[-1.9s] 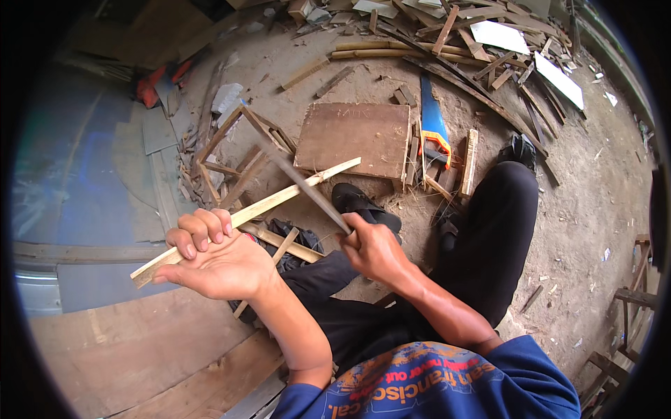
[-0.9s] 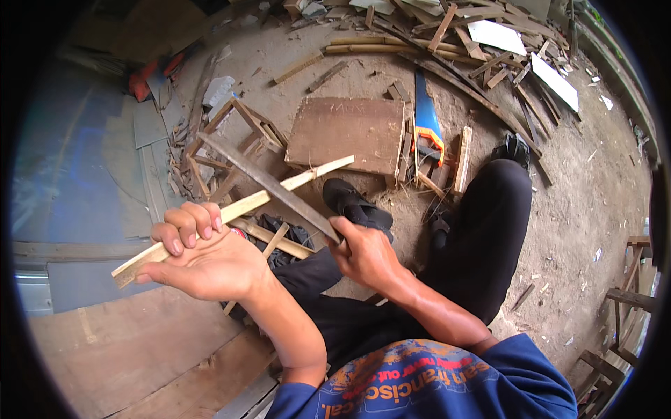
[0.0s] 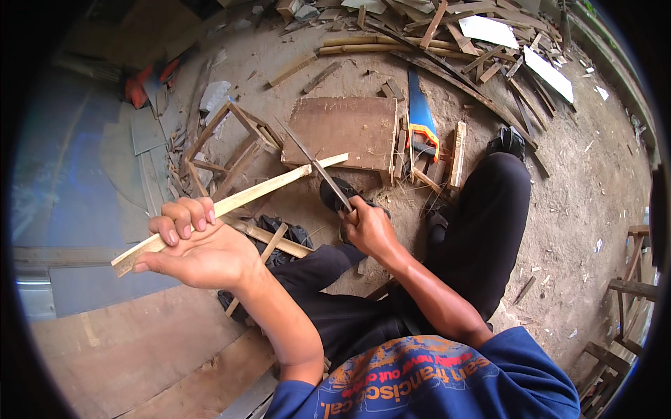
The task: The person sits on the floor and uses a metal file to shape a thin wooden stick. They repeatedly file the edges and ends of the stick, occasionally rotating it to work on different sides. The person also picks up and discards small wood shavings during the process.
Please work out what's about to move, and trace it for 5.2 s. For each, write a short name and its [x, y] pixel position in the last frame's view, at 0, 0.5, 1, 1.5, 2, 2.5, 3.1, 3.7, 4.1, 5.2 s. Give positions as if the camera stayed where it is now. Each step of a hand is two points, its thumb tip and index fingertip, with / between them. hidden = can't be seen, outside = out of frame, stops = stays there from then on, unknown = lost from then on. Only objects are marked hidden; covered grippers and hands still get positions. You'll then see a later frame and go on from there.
thin bamboo stick: [233, 201] [230, 200] [228, 198] [227, 193] [228, 183] [224, 180] [225, 176] [238, 203] [237, 206] [235, 152]
long metal blade with wooden handle: [318, 168] [325, 174] [301, 179] [327, 172] [338, 167] [335, 175] [354, 173] [344, 171] [359, 173] [348, 168]
left hand: [129, 270]/[175, 238] [129, 266]/[173, 237] [123, 256]/[163, 226] [123, 251]/[160, 222] [118, 233]/[159, 205] [119, 225]/[160, 199] [118, 222]/[161, 195] [127, 268]/[168, 247] [129, 269]/[172, 250] [121, 170]/[169, 165]
right hand: [346, 215]/[351, 210] [345, 216]/[351, 211] [344, 221]/[349, 215] [345, 224]/[352, 216] [353, 217]/[360, 212] [354, 222]/[361, 214] [362, 222]/[369, 214] [352, 222]/[361, 216] [361, 214]/[369, 213] [353, 215]/[365, 217]

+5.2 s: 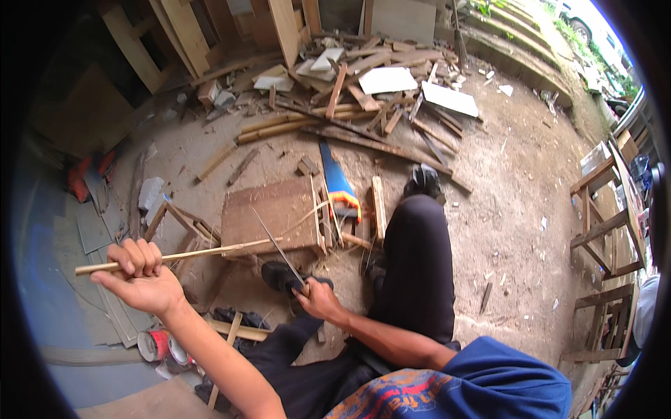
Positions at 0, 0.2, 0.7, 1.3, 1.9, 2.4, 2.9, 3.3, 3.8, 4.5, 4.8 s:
thin bamboo stick: [180, 257] [172, 223] [180, 208] [179, 232] [180, 263] [182, 282] [181, 273] [185, 265] [171, 270] [172, 240] [169, 225]
long metal blade with wooden handle: [280, 250] [285, 254] [289, 251] [265, 247] [261, 256] [233, 261] [262, 250] [274, 249] [271, 249] [240, 242] [280, 246]
left hand: [92, 275]/[130, 271] [119, 221]/[144, 204] [139, 196]/[144, 173] [146, 232]/[155, 225] [151, 277]/[167, 272] [158, 304]/[172, 293] [154, 292]/[171, 283] [148, 286]/[166, 280] [148, 286]/[167, 279] [140, 232]/[152, 232] [145, 215]/[155, 209]
right hand: [296, 291]/[307, 290] [291, 290]/[307, 294] [297, 286]/[305, 292] [286, 290]/[286, 266] [289, 290]/[284, 266] [282, 296]/[272, 272] [293, 284]/[284, 262] [303, 279]/[300, 259] [300, 284]/[293, 263] [281, 286]/[274, 262] [301, 281]/[299, 262]

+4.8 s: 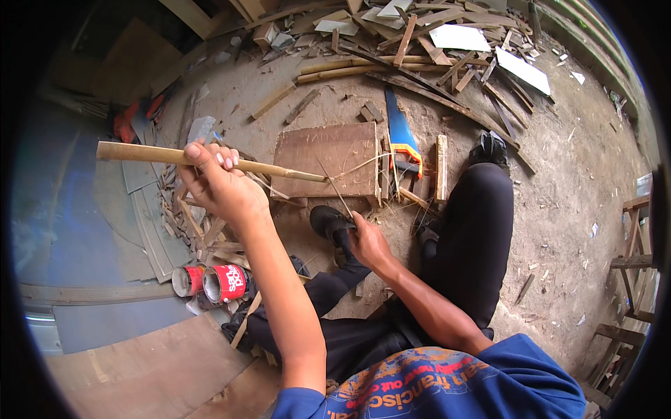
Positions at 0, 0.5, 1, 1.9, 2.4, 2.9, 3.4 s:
thin bamboo stick: [215, 160] [212, 163] [213, 176] [217, 190] [217, 230] [306, 207] [338, 176]
long metal blade with wooden handle: [337, 192] [308, 187] [279, 186] [324, 185] [343, 179] [397, 134] [360, 90]
left hand: [187, 150]/[200, 143] [165, 166]/[186, 148] [176, 181]/[193, 171] [180, 202]/[197, 190] [153, 278]/[157, 259] [238, 258]/[241, 244] [287, 196]/[281, 183]
right hand: [353, 232]/[354, 212] [332, 235]/[331, 211] [326, 240]/[322, 212] [350, 230]/[350, 212] [340, 203]/[340, 216] [370, 164]/[373, 166] [351, 137]/[356, 139]

